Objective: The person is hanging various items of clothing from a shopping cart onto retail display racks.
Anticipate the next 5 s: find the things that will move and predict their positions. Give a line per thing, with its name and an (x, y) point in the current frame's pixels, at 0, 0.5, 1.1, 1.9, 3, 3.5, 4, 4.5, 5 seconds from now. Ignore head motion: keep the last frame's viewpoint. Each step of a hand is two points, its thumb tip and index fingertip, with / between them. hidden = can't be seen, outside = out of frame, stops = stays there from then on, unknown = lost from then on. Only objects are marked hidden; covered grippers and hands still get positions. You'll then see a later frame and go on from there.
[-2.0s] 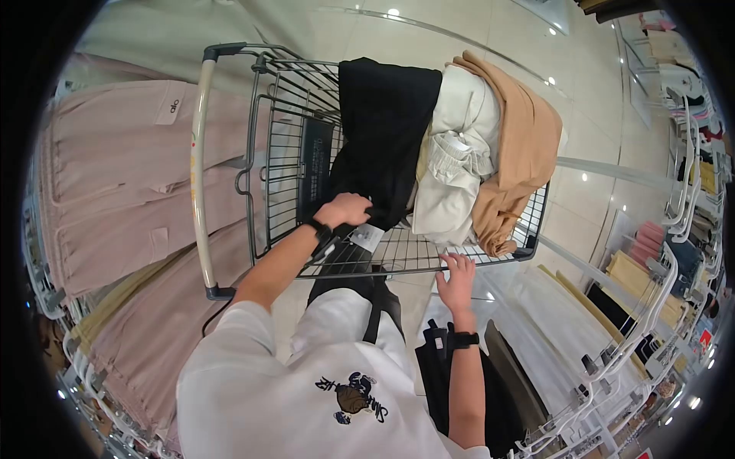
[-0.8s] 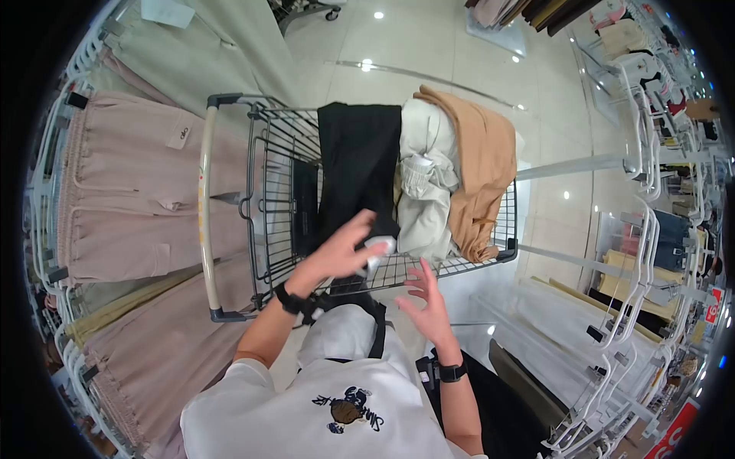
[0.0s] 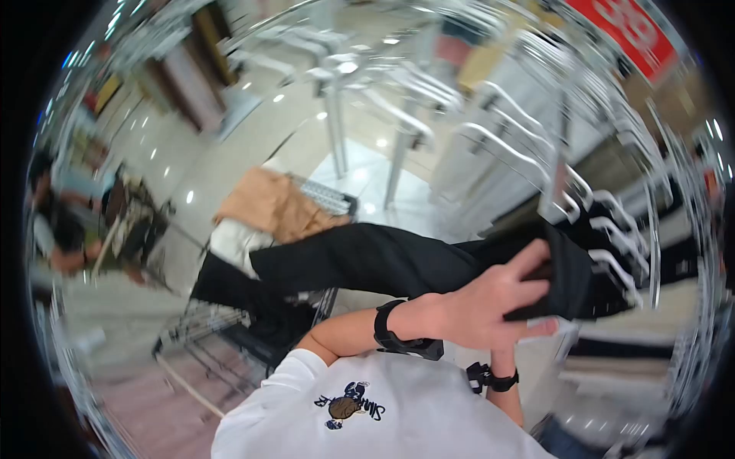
black trousers: (402, 262) (507, 294) (545, 315) (538, 297) (479, 328) (480, 325) (491, 311) (518, 269) (508, 223)
left hand: (546, 329)/(544, 302) (522, 233)/(511, 221) (554, 294)/(550, 289) (506, 259)/(510, 254) (424, 333)/(447, 322) (450, 355)/(453, 343) (449, 310)/(453, 301) (464, 230)/(458, 228) (478, 199)/(477, 191)
right hand: (485, 295)/(505, 268) (540, 313)/(544, 297) (586, 328)/(593, 310) (568, 332)/(570, 303) (536, 356)/(521, 338) (525, 375)/(509, 348) (534, 306)/(524, 293) (563, 264)/(564, 254) (564, 220)/(565, 206)

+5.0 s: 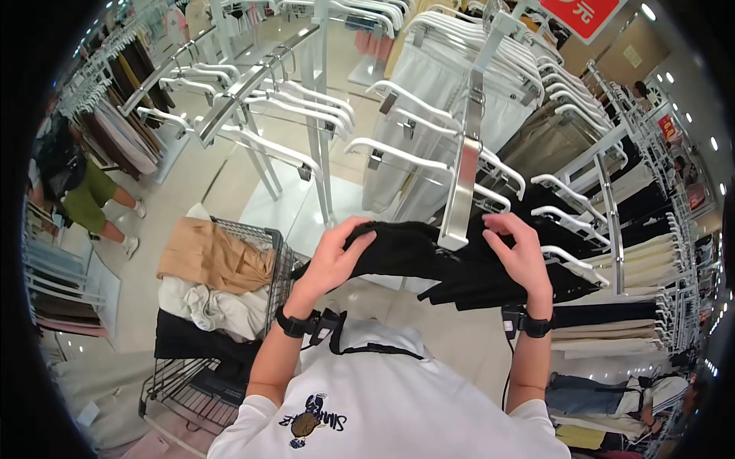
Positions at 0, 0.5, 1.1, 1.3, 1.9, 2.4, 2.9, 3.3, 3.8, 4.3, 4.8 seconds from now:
black trousers: (413, 252) (360, 246) (350, 231) (352, 224) (353, 212) (359, 217) (360, 227) (394, 238) (461, 263) (476, 285) (472, 289)
white clip hanger: (431, 164) (431, 164) (409, 175) (408, 171) (401, 165) (421, 213) (421, 213) (421, 213) (421, 213) (458, 225) (446, 222)
left hand: (371, 233)/(372, 223) (350, 219)/(352, 214) (337, 203)/(335, 193) (338, 197)/(337, 184) (338, 170)/(343, 156) (337, 168)/(343, 161) (342, 176)/(349, 173) (358, 180)/(363, 176) (468, 333)/(489, 335) (526, 263)/(528, 243) (520, 258)/(516, 243)
right hand: (486, 233)/(486, 216) (371, 157)/(378, 128) (363, 169)/(371, 163) (362, 169)/(369, 163) (362, 160)/(366, 154) (399, 224)/(401, 203) (410, 231)/(406, 221) (467, 269)/(472, 262) (490, 292)/(495, 286) (510, 283)/(512, 275) (509, 274)/(514, 264)

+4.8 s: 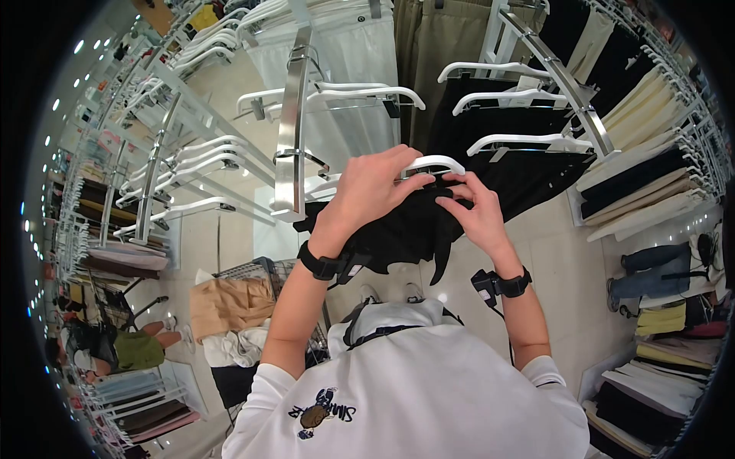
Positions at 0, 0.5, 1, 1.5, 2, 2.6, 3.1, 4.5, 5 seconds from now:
black trousers: (408, 233) (406, 232) (403, 226) (346, 220) (301, 238) (322, 230) (352, 224) (352, 224) (335, 210)
white clip hanger: (367, 176) (367, 175) (356, 180) (335, 186) (335, 186) (324, 183) (318, 190) (318, 190) (320, 161)
left hand: (427, 176)/(416, 163) (427, 171)/(414, 162) (419, 177)/(410, 164) (331, 244)/(332, 237) (258, 224)/(255, 215) (258, 208)/(259, 202) (263, 228)/(258, 228) (332, 238)/(326, 224) (255, 217)/(245, 206)
right hand: (441, 196)/(443, 182) (443, 194)/(445, 184) (432, 184)/(432, 175) (456, 184)/(454, 178) (250, 221)/(238, 205) (255, 200)/(259, 189) (398, 227)/(396, 217) (373, 183)/(364, 154) (358, 159)/(355, 151)

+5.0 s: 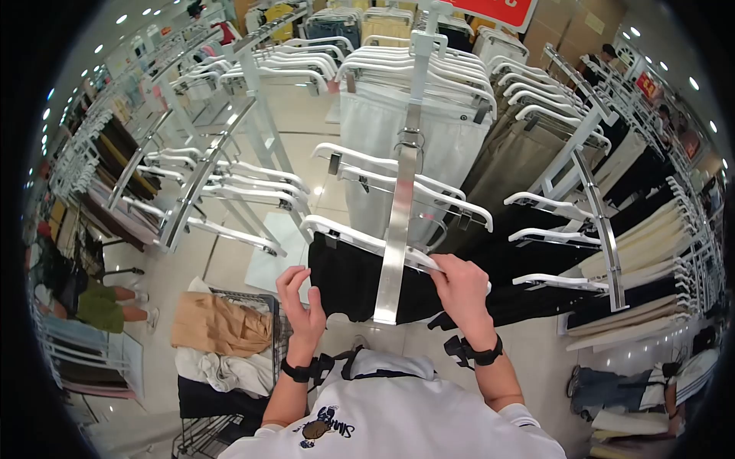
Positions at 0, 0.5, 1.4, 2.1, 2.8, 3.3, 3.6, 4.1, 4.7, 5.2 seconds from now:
black trousers: (367, 283) (417, 312) (421, 311) (408, 300) (403, 252) (384, 236) (388, 235) (390, 226) stops
white clip hanger: (390, 249) (441, 292) (443, 288) (429, 265) (407, 204) (395, 176) (395, 178) (394, 171) stops
white clip hanger: (413, 189) (420, 193) (404, 251) (401, 273) (399, 313) (387, 311) (396, 308) (380, 294) (394, 287) (394, 275)
white clip hanger: (390, 168) (394, 170) (413, 228) (394, 249) (405, 279) (392, 280) (395, 277) (383, 274) (394, 226) (394, 226)
left hand: (312, 282)/(306, 267) (398, 190)/(399, 177) (388, 240)/(390, 210) (371, 262)/(373, 248) (350, 288)/(348, 284) (338, 278)/(334, 277) (345, 279)/(339, 274) (349, 292)/(354, 280) (362, 315)/(368, 288) (257, 409)/(246, 403)
right hand: (433, 267)/(433, 259) (470, 313)/(472, 306) (478, 315)/(479, 308) (462, 291)/(463, 279) (450, 215)/(448, 207) (438, 185)/(437, 177) (425, 187)/(423, 178) (463, 234)/(452, 210) (486, 360)/(477, 354) (332, 384)/(328, 379)

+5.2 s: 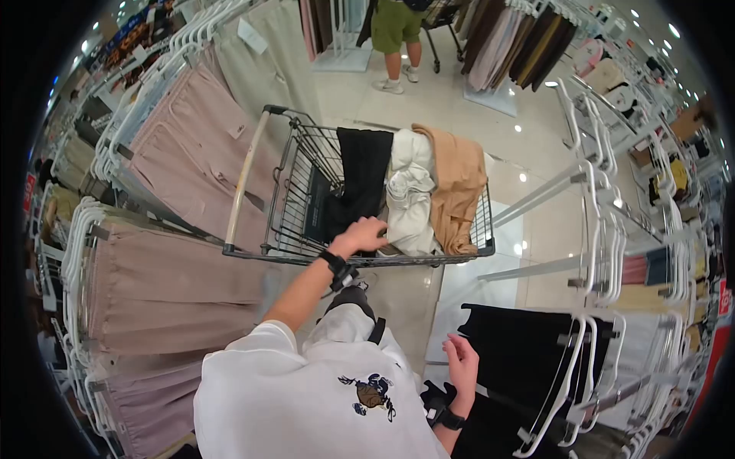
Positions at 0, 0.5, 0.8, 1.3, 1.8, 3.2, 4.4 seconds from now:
black trousers: (362, 178) (364, 181) (359, 166) (369, 161) (452, 247) outside (425, 422)
left hand: (386, 240)/(386, 224) (357, 220)/(354, 215) (364, 203)/(361, 204) (411, 232)/(421, 243) (447, 287)/(485, 256) outside (370, 368)/(377, 388)
right hand: (448, 340)/(448, 334) (431, 308)/(434, 305) (413, 274)/(414, 270) (410, 266)/(407, 242) (500, 319)/(493, 293) outside outside/(403, 454)

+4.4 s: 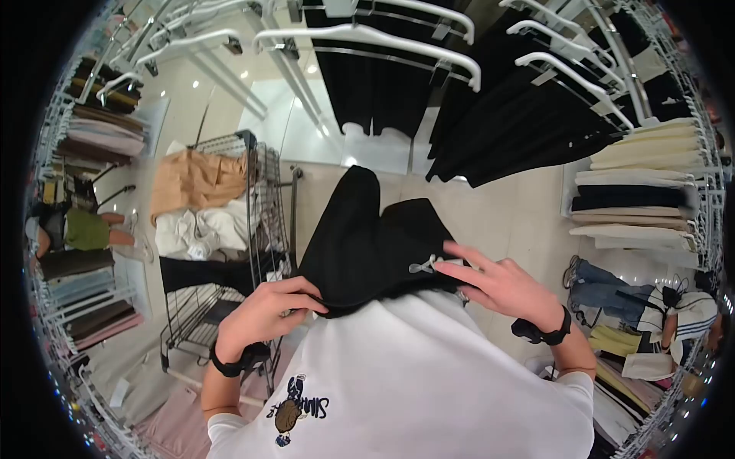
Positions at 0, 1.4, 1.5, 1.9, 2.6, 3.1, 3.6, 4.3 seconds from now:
black trousers: (367, 247) (370, 184) (361, 175) (315, 130) (323, 114) (270, 94) (233, 104) (239, 84)
white clip hanger: (367, 40) (367, 40) (367, 40) (367, 40) (367, 40) (359, 56) (302, 58) (284, 52)
left hand: (303, 310)/(326, 304) (262, 182)/(244, 174) (253, 178)/(236, 171) (232, 131)/(225, 133) (257, 97)/(258, 96) (263, 99)/(262, 92) (236, 94)/(231, 89) (222, 65)/(233, 54)
right hand: (471, 285)/(440, 266) (490, 175)/(504, 168) (485, 171)/(498, 164) (451, 137)/(468, 130) (452, 113)/(458, 96) (276, 42)/(275, 14) (229, 53)/(237, 46) (220, 40)/(227, 38)

